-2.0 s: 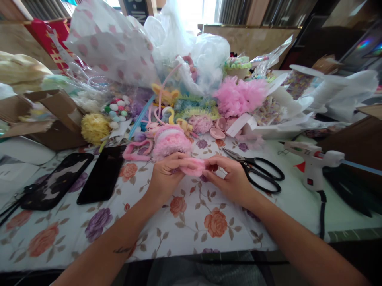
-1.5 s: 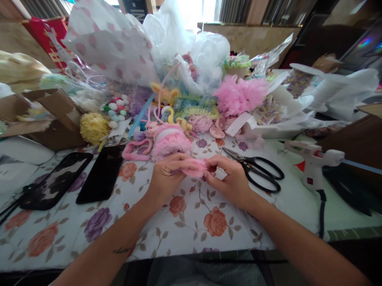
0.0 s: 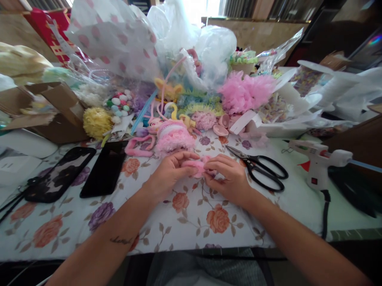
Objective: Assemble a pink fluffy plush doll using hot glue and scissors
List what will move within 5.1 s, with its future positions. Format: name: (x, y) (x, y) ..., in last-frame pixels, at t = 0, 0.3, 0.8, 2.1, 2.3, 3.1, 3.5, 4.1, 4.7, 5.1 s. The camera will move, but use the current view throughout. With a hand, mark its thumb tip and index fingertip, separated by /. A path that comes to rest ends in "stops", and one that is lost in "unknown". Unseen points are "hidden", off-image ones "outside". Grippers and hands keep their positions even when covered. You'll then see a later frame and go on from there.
small pink fluffy ear piece: (196, 167) (197, 168) (199, 168) (199, 167) (198, 167) (191, 174) (197, 166) (203, 160) (203, 160) (216, 145)
left hand: (200, 169)/(199, 158) (200, 169)/(199, 164) (201, 169)/(200, 165) (206, 177)/(205, 160) (206, 178)/(206, 161) (195, 165)/(193, 143) (185, 149)/(182, 168) (194, 157)/(193, 163) (189, 151)/(189, 164) (198, 163)/(195, 164)
right hand: (207, 172)/(204, 174) (206, 172)/(205, 173) (207, 171)/(207, 173) (205, 179)/(204, 181) (205, 179)/(204, 182) (201, 180)/(202, 181) (207, 174)/(208, 174) (212, 167)/(215, 166) (211, 166)/(214, 165) (224, 151)/(229, 155)

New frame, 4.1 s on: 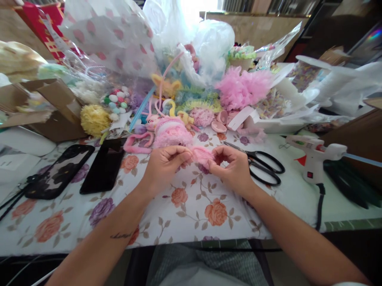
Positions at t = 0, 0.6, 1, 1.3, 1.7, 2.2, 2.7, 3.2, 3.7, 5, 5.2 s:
small pink fluffy ear piece: (201, 156) (201, 155) (214, 140) (214, 140) (214, 141) (196, 158) (199, 162) (200, 161) (190, 166) (199, 163) (201, 164)
left hand: (192, 152)/(192, 158) (187, 147)/(188, 159) (196, 158)/(193, 159) (187, 148)/(187, 158) (184, 146)/(179, 165) (187, 147)/(190, 149) (201, 163)/(201, 160) (201, 163)/(202, 165) (179, 148)/(183, 155) (200, 164)/(201, 162) (199, 164)/(199, 162)
right hand: (210, 162)/(213, 161) (209, 161)/(212, 160) (221, 147)/(227, 150) (221, 149)/(226, 150) (221, 148)/(226, 151) (209, 164)/(210, 167) (206, 168)/(207, 169) (203, 171)/(203, 171) (203, 172)/(204, 172) (203, 170)/(204, 170) (204, 167)/(202, 164)

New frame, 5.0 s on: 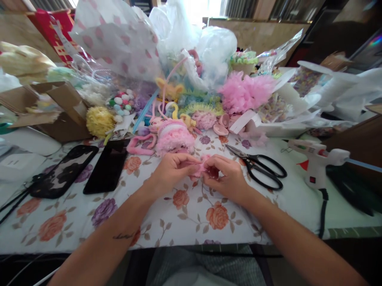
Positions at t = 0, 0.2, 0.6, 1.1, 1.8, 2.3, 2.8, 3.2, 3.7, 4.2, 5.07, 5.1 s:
small pink fluffy ear piece: (201, 165) (203, 167) (201, 165) (200, 164) (213, 144) (202, 156) (201, 163) (203, 162) (204, 158) (203, 166) stops
left hand: (202, 167)/(203, 165) (201, 167)/(201, 164) (202, 167)/(202, 164) (203, 167)/(202, 158) (196, 156)/(192, 153) (203, 165)/(197, 146) (202, 162)/(202, 158) (199, 159)/(196, 145) (184, 145)/(186, 142) (206, 169)/(206, 167) (202, 167)/(205, 165) (201, 167)/(205, 166)
right hand: (205, 172)/(206, 173) (206, 170)/(204, 166) (204, 169)/(201, 168) (202, 171)/(201, 177) (217, 154)/(222, 158) (210, 164)/(212, 165) (207, 166)/(210, 169) (210, 166)/(212, 168) (212, 163)/(214, 165) (204, 171)/(210, 174) stops

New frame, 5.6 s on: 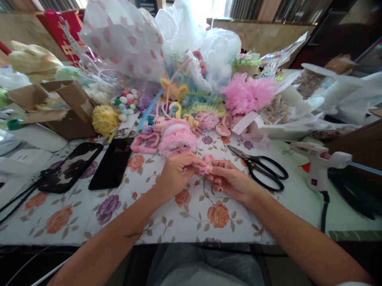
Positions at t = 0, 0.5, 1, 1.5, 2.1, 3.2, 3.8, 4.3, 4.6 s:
small pink fluffy ear piece: (205, 165) (206, 163) (202, 162) (190, 152) (195, 158) (202, 165) (201, 165) stops
left hand: (198, 165)/(207, 167) (200, 164)/(207, 166) (195, 162)/(203, 163) (192, 153)/(191, 151) (199, 158)/(193, 155) (206, 166)/(200, 164) (207, 168)/(201, 165) (202, 161)/(197, 158) (204, 164)/(201, 161)
right hand: (206, 170)/(210, 174) (207, 168)/(208, 173) (208, 161)/(205, 171) (243, 136)/(242, 138) (232, 146)/(228, 147) (209, 166)/(203, 164) (206, 170)/(205, 167) (211, 162)/(210, 160) (209, 168)/(205, 165)

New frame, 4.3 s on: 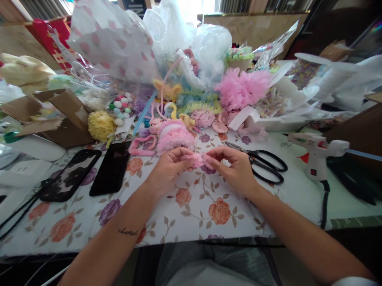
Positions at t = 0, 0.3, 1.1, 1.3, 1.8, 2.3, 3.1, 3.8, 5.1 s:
small pink fluffy ear piece: (196, 160) (197, 162) (194, 157) (193, 157) (195, 159) (196, 160) (198, 164) (195, 162) (207, 144)
left hand: (199, 160)/(194, 157) (202, 162)/(199, 160) (199, 157)/(192, 155) (197, 156)/(192, 154) (199, 159)/(193, 157) (197, 158)/(193, 156) (202, 164)/(198, 161) (203, 165)/(198, 160) (184, 148)/(167, 120)
right hand: (208, 160)/(208, 157) (206, 166)/(202, 164) (202, 162)/(200, 167) (204, 164)/(204, 168) (201, 163)/(203, 166) (211, 159)/(211, 163) (208, 162)/(202, 165) (208, 164)/(200, 167) (218, 139)/(213, 140)

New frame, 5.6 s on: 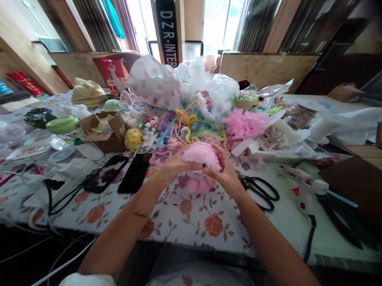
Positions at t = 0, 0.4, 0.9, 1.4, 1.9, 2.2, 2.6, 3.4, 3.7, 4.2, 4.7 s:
pink and white striped plush doll body: (201, 157) (201, 163) (199, 164) (202, 167) (202, 163) (204, 163) (205, 163) (203, 164) stops
right hand: (204, 168)/(211, 145) (206, 167)/(210, 153) (205, 168)/(207, 154) (212, 161)/(210, 154) (203, 177)/(212, 153) (204, 177)/(217, 150) (211, 165)/(218, 151) (203, 166)/(215, 157) (205, 166)/(213, 158) (201, 170)/(211, 155) (206, 167)/(210, 154)

